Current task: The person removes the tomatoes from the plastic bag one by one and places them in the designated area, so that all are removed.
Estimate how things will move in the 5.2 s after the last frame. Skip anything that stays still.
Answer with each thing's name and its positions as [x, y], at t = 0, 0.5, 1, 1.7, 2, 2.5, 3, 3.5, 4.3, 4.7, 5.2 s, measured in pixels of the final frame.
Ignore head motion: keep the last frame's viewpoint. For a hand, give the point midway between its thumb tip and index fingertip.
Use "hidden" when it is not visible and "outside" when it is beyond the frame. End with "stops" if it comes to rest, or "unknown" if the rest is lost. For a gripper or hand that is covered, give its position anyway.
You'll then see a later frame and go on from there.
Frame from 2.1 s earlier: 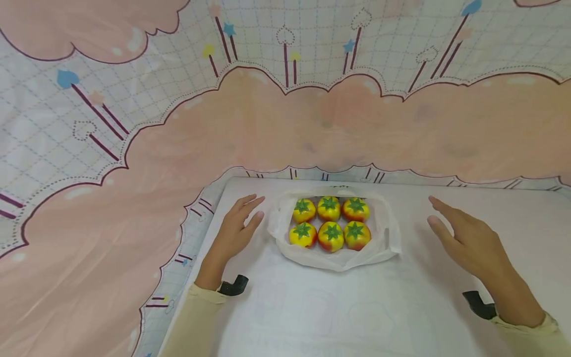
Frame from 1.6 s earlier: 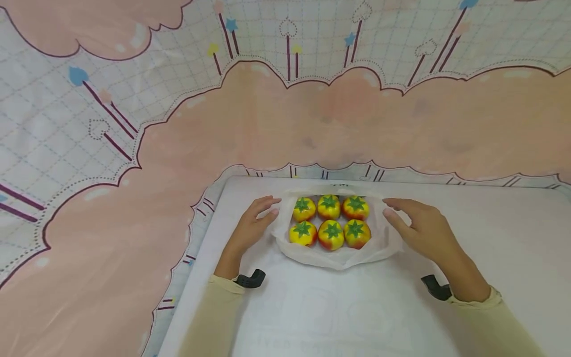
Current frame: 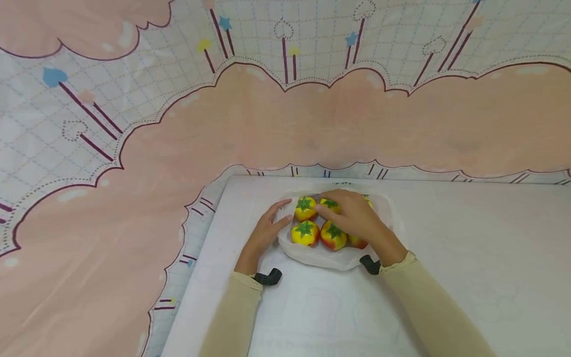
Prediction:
yellow-red tomato with green top: [306, 207] [306, 207] [306, 209] [305, 209] [305, 210] [305, 209] [305, 208] [306, 207] [309, 204] [316, 201] [330, 202]
right hand: [312, 204] [302, 205] [297, 206] [294, 207] [294, 209] [294, 209] [295, 208] [296, 208] [298, 204] [306, 199] [318, 199]

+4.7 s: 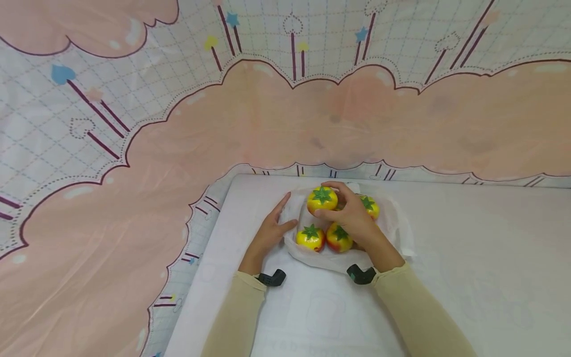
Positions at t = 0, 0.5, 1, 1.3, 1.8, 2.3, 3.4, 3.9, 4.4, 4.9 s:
yellow-red tomato with green top: [322, 200] [336, 201] [350, 202] [361, 199] [388, 194] [415, 191] [436, 204] [433, 210] [429, 214] [425, 215]
right hand: [312, 198] [324, 198] [338, 199] [349, 196] [377, 190] [405, 186] [427, 199] [423, 205] [418, 209] [417, 212]

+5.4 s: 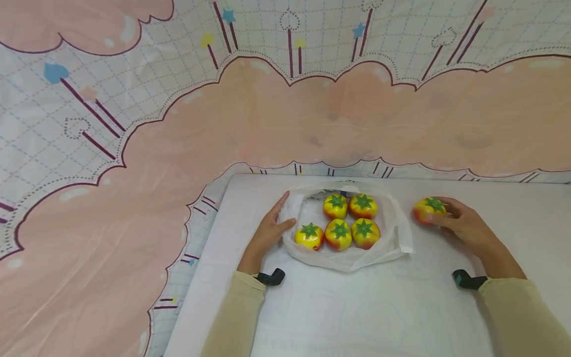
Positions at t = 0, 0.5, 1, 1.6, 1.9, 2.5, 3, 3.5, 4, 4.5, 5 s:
right hand: [422, 208] [420, 210] [420, 210] [425, 205] [430, 206] [425, 201] [402, 197] [380, 198] [360, 208] [346, 214] [326, 221]

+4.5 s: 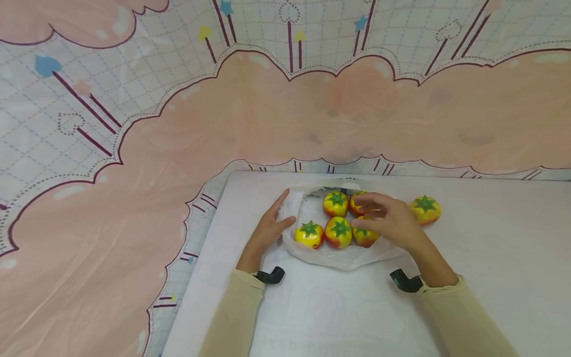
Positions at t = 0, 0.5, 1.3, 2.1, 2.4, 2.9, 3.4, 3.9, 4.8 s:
right hand: [346, 211] [326, 219] [307, 225] [301, 232] stops

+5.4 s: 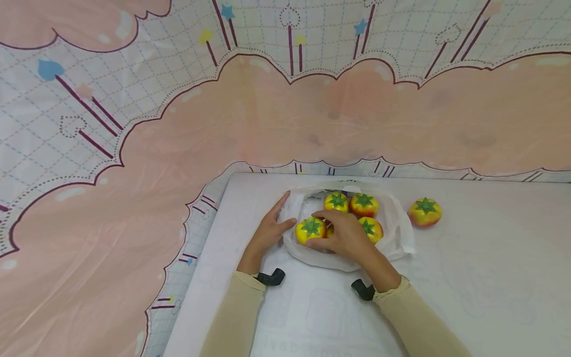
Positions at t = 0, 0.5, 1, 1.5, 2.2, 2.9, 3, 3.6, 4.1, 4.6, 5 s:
yellow-red tomato with green top: [310, 231] [314, 227] [320, 225] [333, 217] [349, 208] [362, 205] [363, 204] [377, 205] [387, 206] [397, 204] [411, 203]
right hand: [303, 229] [308, 227] [314, 223] [327, 216] [342, 207] [356, 201] [358, 201] [371, 202] [382, 204] [393, 202] [407, 200]

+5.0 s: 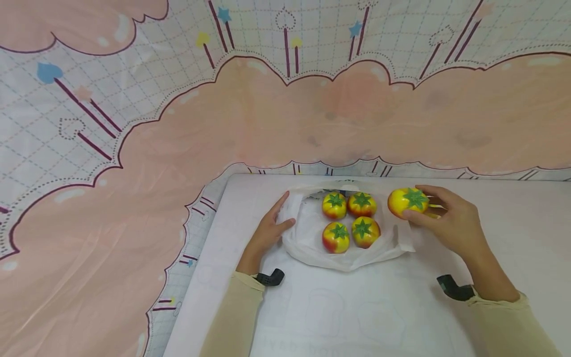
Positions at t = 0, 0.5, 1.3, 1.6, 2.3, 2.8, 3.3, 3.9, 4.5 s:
yellow-red tomato with green top: [408, 202] [419, 205] [438, 205] [446, 206] [457, 206] [464, 207] [464, 207] [464, 209] [461, 212]
right hand: [404, 200] [416, 202] [435, 202] [444, 202] [456, 202] [463, 202] [465, 202] [465, 205] [461, 207]

